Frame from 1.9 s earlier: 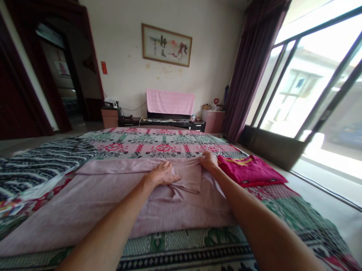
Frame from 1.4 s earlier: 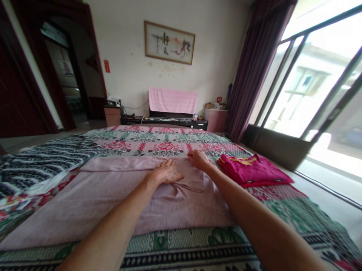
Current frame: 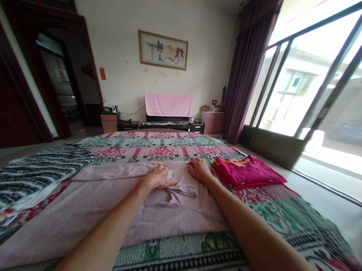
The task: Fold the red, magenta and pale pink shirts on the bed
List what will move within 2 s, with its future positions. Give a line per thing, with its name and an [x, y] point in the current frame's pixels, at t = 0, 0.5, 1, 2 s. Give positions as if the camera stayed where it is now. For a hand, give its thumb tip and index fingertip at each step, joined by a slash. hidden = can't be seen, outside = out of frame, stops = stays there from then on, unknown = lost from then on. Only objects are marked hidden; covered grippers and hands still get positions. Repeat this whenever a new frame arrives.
right hand: [190, 166]/[188, 165] [175, 161]/[173, 161] [172, 160]/[172, 161] [185, 164]/[184, 163]

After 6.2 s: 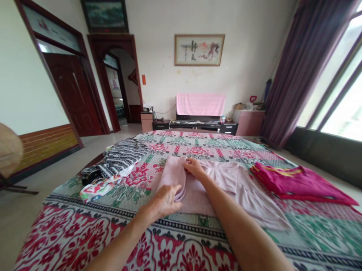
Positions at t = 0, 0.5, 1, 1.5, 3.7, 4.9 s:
pale pink shirt: [214, 188] [217, 187] [218, 187] [217, 187] [202, 186] [209, 187]
right hand: [183, 164]/[182, 163] [189, 164]/[187, 158] [191, 166]/[188, 159] [190, 166]/[189, 160] [184, 149]/[186, 151] [206, 164]/[203, 156]

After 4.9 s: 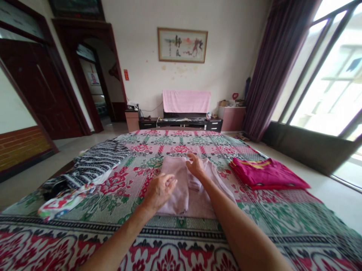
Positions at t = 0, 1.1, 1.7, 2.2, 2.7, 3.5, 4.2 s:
pale pink shirt: [189, 187] [191, 186] [190, 185] [185, 188] [181, 188] [191, 189] [193, 185]
left hand: [176, 182]/[175, 179] [183, 197]/[175, 180] [169, 186]/[166, 177] [165, 197]/[154, 202] [155, 194]/[149, 197] [195, 188]/[192, 186] [205, 190]/[203, 190]
right hand: [188, 163]/[185, 155] [183, 182]/[180, 172] [185, 183]/[183, 175] [162, 164]/[164, 165] unknown

